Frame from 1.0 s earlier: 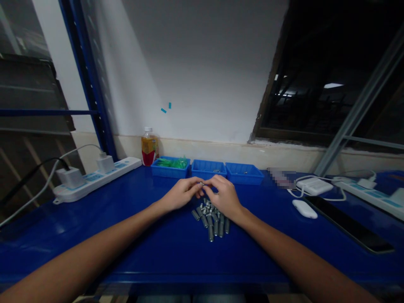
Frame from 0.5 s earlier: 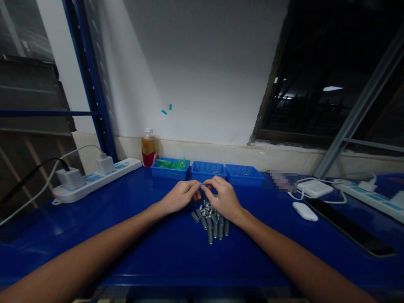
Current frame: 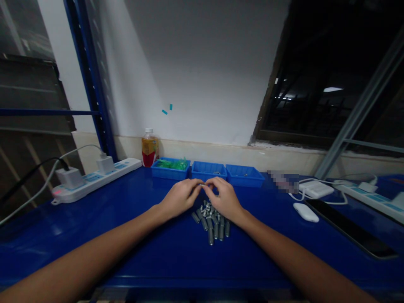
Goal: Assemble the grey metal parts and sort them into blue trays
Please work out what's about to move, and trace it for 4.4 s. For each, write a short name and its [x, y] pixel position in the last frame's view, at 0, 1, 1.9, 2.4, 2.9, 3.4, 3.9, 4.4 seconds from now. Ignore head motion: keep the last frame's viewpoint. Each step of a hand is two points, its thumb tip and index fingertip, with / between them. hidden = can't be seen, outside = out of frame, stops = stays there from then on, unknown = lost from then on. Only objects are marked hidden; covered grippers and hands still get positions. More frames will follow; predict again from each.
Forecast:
small silver screw: [203, 184] [202, 184] [247, 170] hidden hidden hidden hidden hidden
left hand: [201, 188]/[205, 186] [202, 187]/[204, 183] [202, 205]/[209, 204] [202, 189]/[199, 186] [204, 187]/[204, 187] [204, 192]/[205, 197] [202, 189]/[202, 196] [204, 193]/[205, 184]
right hand: [205, 187]/[205, 187] [205, 187]/[205, 187] [247, 170]/[248, 172] [206, 191]/[204, 186] [205, 191]/[203, 190] [206, 194]/[205, 193] [206, 191]/[206, 187] [207, 186]/[206, 192]

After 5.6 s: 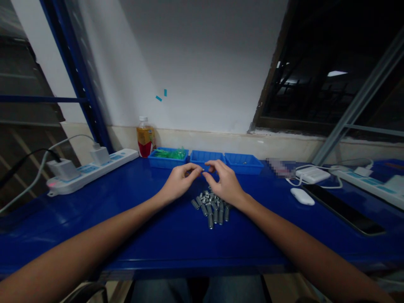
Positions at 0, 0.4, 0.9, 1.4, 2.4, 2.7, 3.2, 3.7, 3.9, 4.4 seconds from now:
small silver screw: [203, 171] [223, 155] hidden hidden hidden hidden hidden hidden hidden hidden
small silver screw: hidden hidden hidden [203, 174] [202, 174] [202, 175] [202, 173] [232, 155] [240, 159] hidden
left hand: [202, 170]/[204, 173] [205, 191]/[206, 190] [202, 191]/[203, 193] [204, 178]/[201, 179] [201, 176]/[200, 182] [201, 174]/[201, 182] [201, 175]/[202, 178] [205, 191]/[213, 189] [206, 194]/[208, 193] [202, 177]/[198, 174]
right hand: [206, 173]/[204, 169] [221, 161]/[220, 163] [214, 168]/[214, 169] [204, 180]/[200, 177] [205, 177]/[205, 176] [205, 177]/[204, 180] [204, 177]/[203, 171] [232, 158]/[233, 158] [240, 158]/[242, 161] [202, 183]/[197, 180]

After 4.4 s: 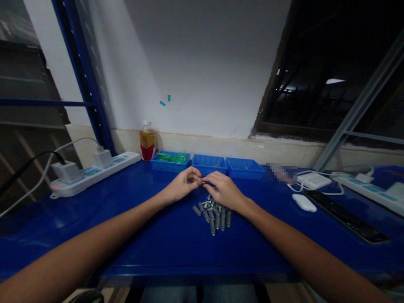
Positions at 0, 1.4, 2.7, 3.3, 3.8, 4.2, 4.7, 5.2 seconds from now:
small silver screw: [202, 180] [203, 179] [205, 177] [206, 177] [241, 163] hidden hidden hidden
left hand: [204, 182]/[200, 178] [203, 182]/[205, 181] [204, 178]/[203, 169] [205, 179]/[204, 175] [209, 195]/[210, 195] [203, 180]/[202, 173] [204, 175]/[201, 173] [204, 178]/[202, 175]
right hand: [204, 187]/[199, 184] [206, 182]/[205, 183] [207, 178]/[205, 181] [209, 179]/[207, 180] [241, 164]/[241, 166] [207, 182]/[202, 178] [209, 181]/[207, 181] [208, 180]/[206, 181]

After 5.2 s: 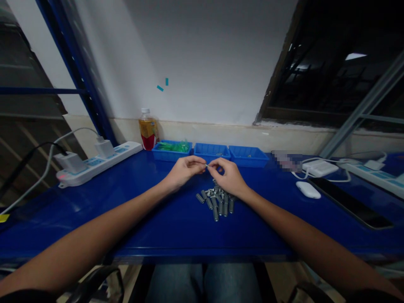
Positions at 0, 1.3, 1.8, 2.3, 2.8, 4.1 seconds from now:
small silver screw: [206, 165] [209, 165] [208, 164] [243, 149] hidden hidden
left hand: [207, 166]/[204, 163] [209, 166]/[207, 160] [208, 167]/[206, 163] [210, 182]/[219, 178] [205, 169]/[204, 158] [210, 174]/[208, 169]
right hand: [210, 168]/[208, 169] [211, 164]/[210, 167] [210, 166]/[209, 170] [243, 151]/[243, 151] [210, 168]/[211, 172] [209, 168]/[208, 173]

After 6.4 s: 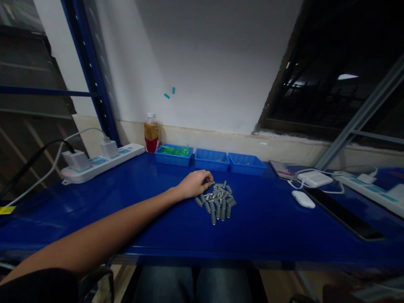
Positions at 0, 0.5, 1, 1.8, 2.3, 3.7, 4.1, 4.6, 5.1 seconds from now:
grey metal sleeve: [211, 183] [210, 182] [207, 172] [208, 171] [209, 170] [229, 159] [227, 158] hidden hidden
left hand: [211, 185]/[212, 184] [211, 185]/[211, 183] [205, 174]/[206, 169] [206, 169]/[208, 175] [209, 174]/[206, 170] [208, 183]/[208, 180] [206, 183]/[207, 180] [204, 178]/[206, 177] [208, 178]/[208, 173]

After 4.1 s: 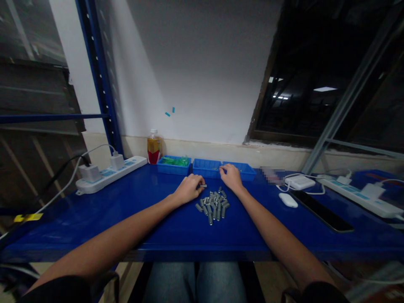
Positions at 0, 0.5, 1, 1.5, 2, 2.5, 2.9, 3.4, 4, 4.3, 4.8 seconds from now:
grey metal sleeve: [204, 186] [204, 182] [204, 180] [205, 177] [206, 177] [203, 178] [205, 178] [206, 176] hidden hidden hidden
small grey metal part: hidden hidden hidden hidden hidden hidden hidden hidden [205, 187] [203, 178] [205, 180]
left hand: [203, 189]/[204, 186] [202, 185]/[203, 183] [205, 184]/[205, 180] [205, 176]/[203, 182] [206, 178]/[205, 178] [206, 180]/[202, 178] [206, 176]/[204, 184] [206, 182]/[206, 179] [206, 187]/[206, 185] [205, 179]/[201, 177] [206, 183]/[206, 184]
right hand: [221, 169]/[219, 170] [218, 169]/[218, 168] [207, 178]/[206, 184] [207, 178]/[206, 177] [207, 178]/[206, 179] [206, 176]/[205, 179] [206, 178]/[205, 177] [209, 177]/[206, 177] [213, 173]/[212, 172] [204, 184]/[203, 183] [206, 178]/[208, 185]

